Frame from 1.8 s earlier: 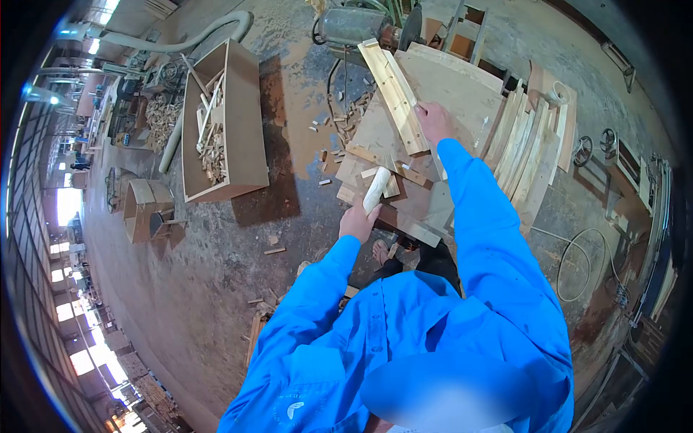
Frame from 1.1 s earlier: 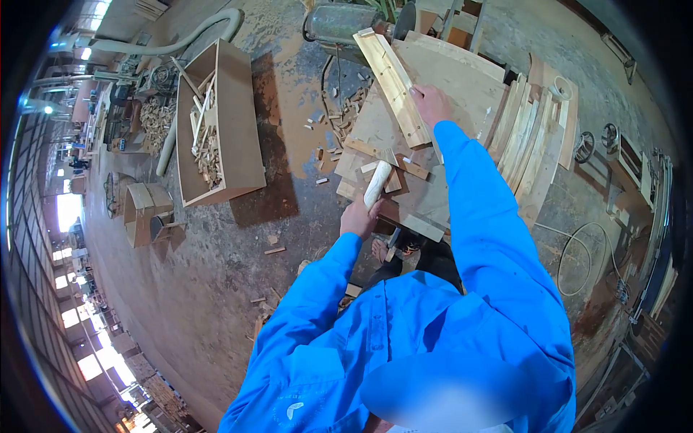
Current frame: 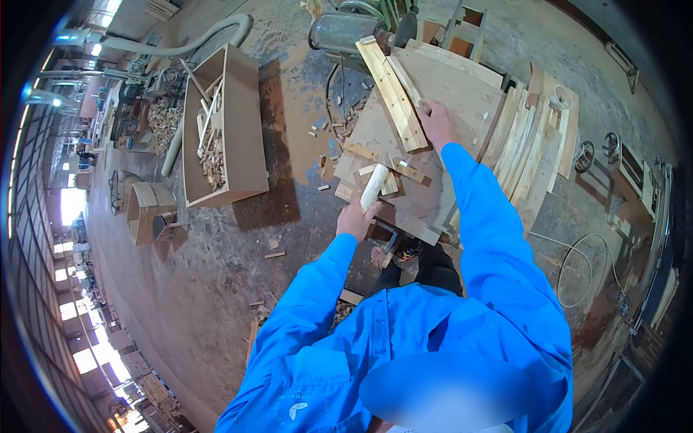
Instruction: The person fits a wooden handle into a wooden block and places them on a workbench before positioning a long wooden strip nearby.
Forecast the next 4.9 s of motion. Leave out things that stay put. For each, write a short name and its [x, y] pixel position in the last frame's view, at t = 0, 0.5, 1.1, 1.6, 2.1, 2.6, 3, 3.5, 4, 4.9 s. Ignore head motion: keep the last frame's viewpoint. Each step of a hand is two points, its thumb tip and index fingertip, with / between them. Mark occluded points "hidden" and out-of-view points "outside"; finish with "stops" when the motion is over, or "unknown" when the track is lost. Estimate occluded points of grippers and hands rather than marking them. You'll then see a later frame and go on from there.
pale wooden strip: [414, 95] [399, 91] [403, 79] [416, 84] [406, 90] [393, 84] [394, 77] [404, 71] [410, 80] [389, 73]
left hand: [378, 205]/[360, 197] [372, 216]/[357, 212] [378, 203]/[365, 198] [383, 192]/[368, 183] [377, 207]/[360, 204] [373, 215]/[359, 212] [374, 212]/[360, 209] [382, 196]/[366, 191] [379, 203]/[362, 198] [371, 215]/[358, 213]
right hand: [419, 108]/[422, 102] [401, 97]/[402, 96] [407, 85]/[408, 85] [420, 73]/[419, 73] [413, 104]/[415, 101] [398, 91]/[400, 90] [400, 86]/[402, 84] [408, 71]/[408, 70] [415, 95]/[421, 89] [395, 85]/[397, 83]

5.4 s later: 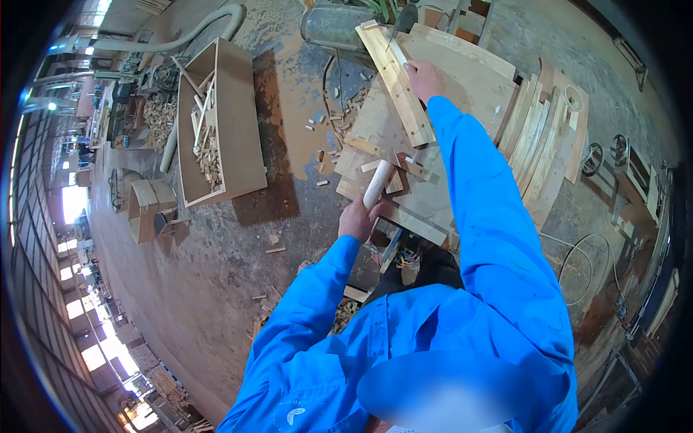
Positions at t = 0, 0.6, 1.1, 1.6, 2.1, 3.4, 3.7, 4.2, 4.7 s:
wooden sliding saw table with round handle: [426, 134] [427, 140] [413, 153] [414, 151] [425, 132] [409, 153] [414, 149] [427, 126] [427, 138]
pale wooden strip: [402, 58] [413, 70] [390, 68] [387, 61] [399, 53] [383, 58] [383, 56] [395, 44] [402, 58]
left hand: [381, 206]/[365, 202] [380, 209]/[360, 195] [373, 224]/[359, 216] [371, 222]/[359, 218] [382, 206]/[366, 203] [372, 224]/[357, 222] [373, 222]/[358, 221] [383, 202]/[367, 201] [382, 208]/[369, 202]
right hand: [406, 64]/[406, 63] [416, 82]/[423, 76] [399, 84]/[401, 82] [396, 75]/[398, 74] [405, 59]/[404, 58] [388, 68]/[392, 71] [388, 67]/[392, 70] [395, 49]/[401, 52] [397, 62]/[403, 60]

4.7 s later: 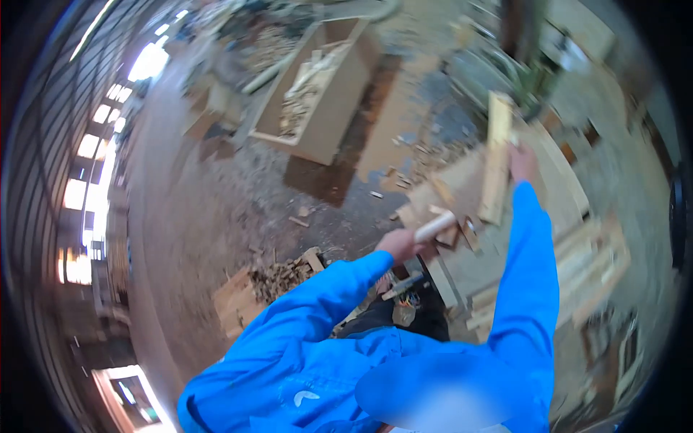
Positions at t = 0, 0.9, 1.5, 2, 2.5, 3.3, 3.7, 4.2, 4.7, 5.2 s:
wooden sliding saw table with round handle: [496, 216] [454, 259] [458, 258] [450, 245] [446, 245] [457, 268] [502, 284] [517, 291] stops
pale wooden strip: [514, 141] [346, 257] [306, 303] [279, 237] hidden hidden hidden hidden hidden hidden
bunch of long wooden strips: [541, 279] [541, 279] [541, 279] [541, 279] [541, 279] [541, 279] [541, 279] [541, 279] [543, 293] [547, 299]
left hand: [424, 248]/[417, 236] [349, 263]/[356, 265] [308, 300]/[314, 308] [273, 233]/[287, 238] [321, 279]/[320, 275] [338, 255]/[337, 241] [398, 266]/[384, 255] stops
right hand: [509, 141]/[513, 143] [350, 273]/[357, 265] [345, 258]/[364, 256] [347, 254]/[370, 252] [346, 252]/[368, 249] [358, 288]/[370, 274] [499, 343]/[521, 340] [514, 339]/[531, 337] [493, 298]/[511, 285] [501, 311]/[521, 299]

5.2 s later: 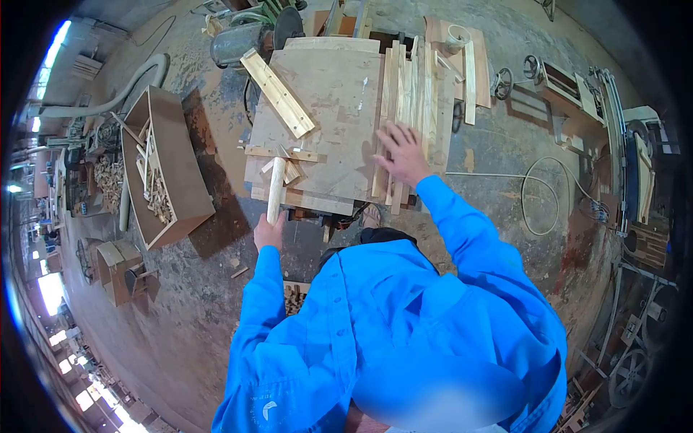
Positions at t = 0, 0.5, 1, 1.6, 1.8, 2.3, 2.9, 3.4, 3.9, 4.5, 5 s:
wooden sliding saw table with round handle: [337, 122] [338, 132] [292, 158] [278, 184] [278, 181] [283, 170] [285, 162] [279, 154] [275, 146] [267, 139] [278, 112]
long brownish wooden strip: hidden [446, 114] [446, 122] [453, 115] [453, 113] [477, 97] [339, 122] [296, 110] [300, 109] [297, 100] [302, 86]
left hand: [284, 211]/[272, 219] [284, 213]/[272, 220] [284, 220]/[273, 221] [280, 226]/[272, 227] [280, 226]/[272, 227] [283, 224]/[274, 226] [286, 218]/[279, 220] [282, 218]/[273, 222] [282, 218]/[272, 223] [281, 214]/[272, 220] [283, 195]/[275, 201]
right hand: [376, 156]/[380, 133] [427, 168]/[434, 149] [421, 193]/[433, 159] [441, 191]/[445, 162] [449, 181]/[457, 160] [468, 150]/[477, 144] [363, 168]/[370, 152] [334, 154]/[344, 140] [310, 117]/[318, 106] [294, 106]/[299, 95] [298, 88]/[303, 80]

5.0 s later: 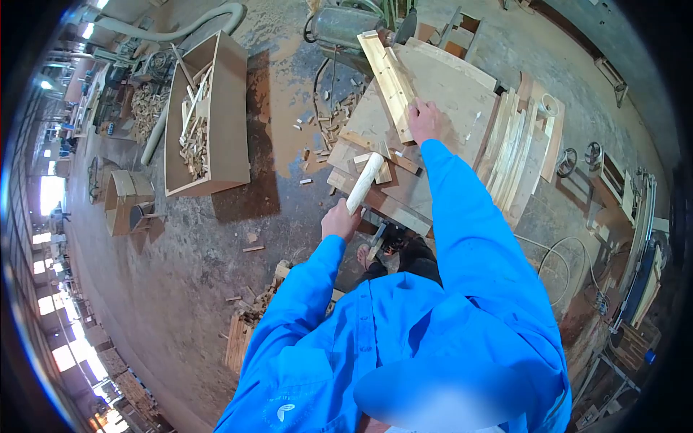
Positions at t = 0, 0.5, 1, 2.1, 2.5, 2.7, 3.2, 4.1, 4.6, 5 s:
wooden sliding saw table with round handle: [415, 137] [423, 124] [416, 140] [413, 137] [420, 123] [421, 120] [414, 138] [408, 143] [418, 126] [419, 124]
long brownish wooden strip: [414, 106] [423, 94] [423, 108] [409, 97] [415, 83] [421, 88] [416, 103] [401, 91] [411, 76] [420, 81]
left hand: [360, 208]/[347, 209] [370, 192]/[355, 194] [361, 213]/[346, 214] [359, 211]/[346, 213] [368, 195]/[354, 196] [369, 194]/[355, 195] [359, 213]/[345, 214] [355, 219]/[341, 219] [365, 200]/[351, 201] [367, 199]/[351, 200]
right hand: [410, 107]/[416, 100] [418, 95]/[423, 89] [421, 115]/[424, 106] [407, 90]/[408, 89] [415, 77]/[414, 76] [422, 74]/[421, 73] [415, 104]/[418, 101] [401, 90]/[401, 89] [410, 74]/[409, 73] [422, 77]/[425, 76]

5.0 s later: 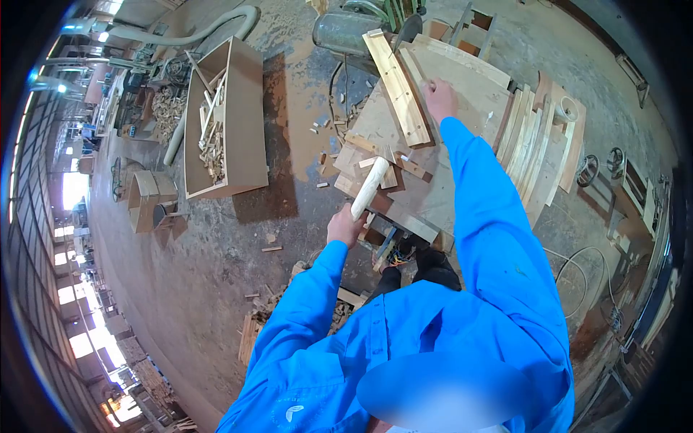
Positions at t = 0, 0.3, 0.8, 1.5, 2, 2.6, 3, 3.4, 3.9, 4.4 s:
wooden sliding saw table with round handle: [422, 135] [417, 149] [411, 156] [419, 142] [424, 137] [413, 156] [411, 157] [417, 146] [423, 138] [414, 154]
long brownish wooden strip: [423, 89] [412, 102] [398, 93] [406, 81] [419, 83] [403, 95] [396, 90] [401, 80] [415, 77] [403, 99]
left hand: [367, 213]/[353, 213] [360, 226]/[347, 227] [356, 236]/[343, 234] [364, 219]/[351, 219] [368, 214]/[354, 214] [356, 234]/[344, 233] [354, 236]/[343, 235] [360, 225]/[349, 225] [365, 216]/[352, 216] [356, 232]/[344, 232]
right hand: [425, 85]/[429, 82] [413, 110]/[418, 105] [398, 97]/[400, 95] [407, 82]/[408, 81] [423, 80]/[424, 78] [402, 99]/[405, 96] [395, 92]/[397, 91] [401, 82]/[402, 81] [416, 74]/[421, 74] [407, 111]/[409, 106]

